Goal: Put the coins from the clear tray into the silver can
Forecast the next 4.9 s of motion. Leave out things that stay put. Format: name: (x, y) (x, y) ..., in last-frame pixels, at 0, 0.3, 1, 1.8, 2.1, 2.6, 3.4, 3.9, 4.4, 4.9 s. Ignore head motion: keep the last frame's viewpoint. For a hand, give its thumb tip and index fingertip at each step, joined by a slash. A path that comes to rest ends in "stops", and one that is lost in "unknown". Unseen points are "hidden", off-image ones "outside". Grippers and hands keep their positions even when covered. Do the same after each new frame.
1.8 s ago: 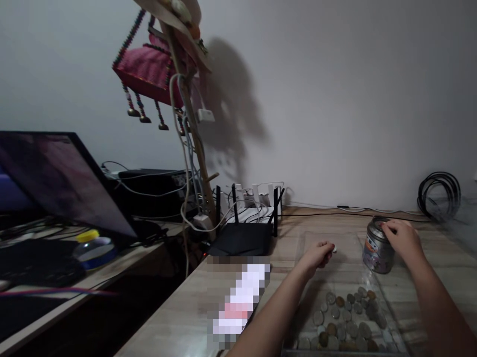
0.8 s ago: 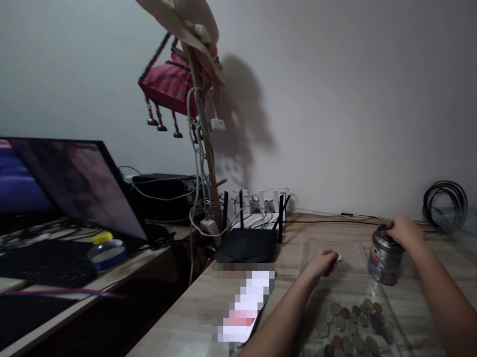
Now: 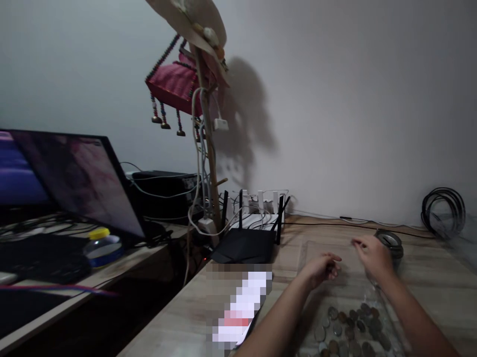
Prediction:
left hand: (336, 261)/(339, 259) (333, 264)/(335, 254) (339, 263)/(343, 258) (331, 244)/(341, 254) (326, 239)/(341, 247) (330, 243)/(341, 254) (334, 313)/(334, 307) (342, 353)/(344, 354) unknown
right hand: (357, 243)/(351, 241) (391, 236)/(390, 237) (336, 263)/(334, 267) (387, 231)/(387, 229) (337, 263)/(331, 264) (391, 236)/(393, 238) (359, 306)/(354, 298) outside outside (355, 326)/(347, 305)

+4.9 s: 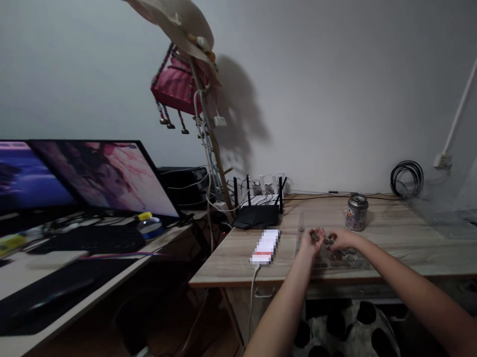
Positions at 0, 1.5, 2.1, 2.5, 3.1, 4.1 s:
handful of coins: (315, 237) (309, 240) (311, 240) (320, 224) (310, 212) (315, 219)
left hand: (315, 231)/(318, 228) (308, 235)/(308, 230) (312, 233)/(313, 230) (321, 217)/(323, 215) (315, 209)/(318, 207) (320, 217)/(323, 216)
right hand: (331, 247)/(327, 239) (330, 267)/(323, 263) (327, 248)/(329, 248) (317, 217)/(316, 218) (353, 194)/(354, 196) (335, 201)/(334, 202)

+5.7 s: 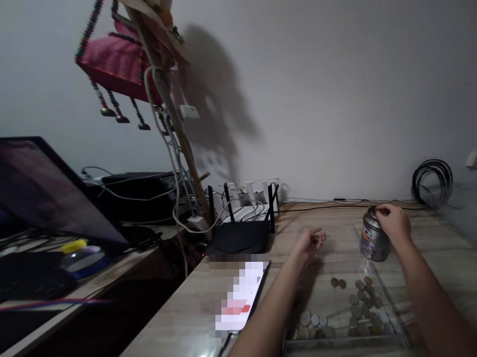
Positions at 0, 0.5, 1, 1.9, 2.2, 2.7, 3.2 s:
left hand: (320, 235)/(321, 228) (325, 238)/(327, 231) (325, 232)/(333, 234) (324, 232)/(329, 232) (320, 223)/(334, 231) (323, 231)/(333, 234) (321, 229)/(329, 231)
right hand: (379, 211)/(377, 211) (373, 208)/(369, 205) (340, 226)/(337, 229) (380, 212)/(380, 213) (356, 216)/(352, 214) (350, 218)/(349, 218) (380, 214)/(381, 215)

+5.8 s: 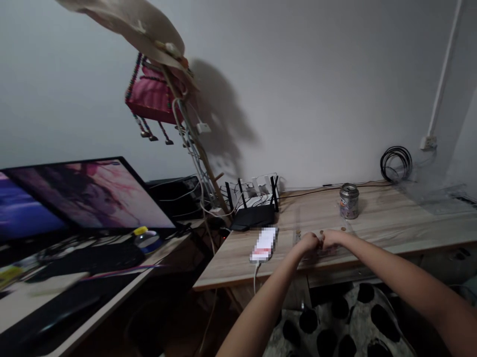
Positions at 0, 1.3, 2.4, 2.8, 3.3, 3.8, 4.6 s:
left hand: (318, 243)/(322, 248) (311, 207)/(317, 205) (310, 208)/(313, 206) (313, 208)/(317, 208) (316, 207)/(320, 213) (314, 203)/(320, 209) (303, 197)/(314, 201)
right hand: (316, 246)/(320, 246) (310, 207)/(312, 212) (314, 210)/(310, 209) (333, 188)/(331, 189) (347, 187)/(347, 187) (316, 203)/(315, 204) (313, 206)/(310, 208)

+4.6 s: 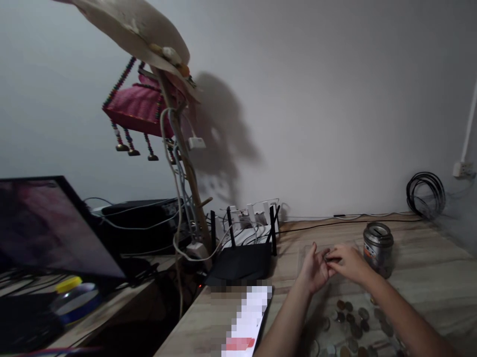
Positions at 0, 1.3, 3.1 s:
left hand: (317, 242)/(333, 248) (352, 324)/(360, 326) (332, 294)/(331, 291)
right hand: (333, 258)/(328, 261) (362, 334)/(351, 310) (378, 351)/(377, 342)

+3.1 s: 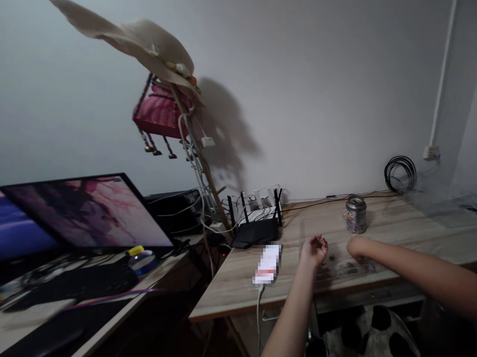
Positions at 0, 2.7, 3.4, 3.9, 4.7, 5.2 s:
handful of coins: (317, 246) (305, 256) (307, 224) hidden hidden (310, 225)
left hand: (318, 238)/(318, 236) (306, 250)/(303, 246) (311, 215)/(309, 215) (313, 217)/(314, 214) stops
right hand: (347, 267)/(347, 262) (328, 270)/(322, 264) (326, 234)/(326, 233) (354, 200)/(351, 201) (333, 204)/(332, 206) (352, 197)/(353, 199)

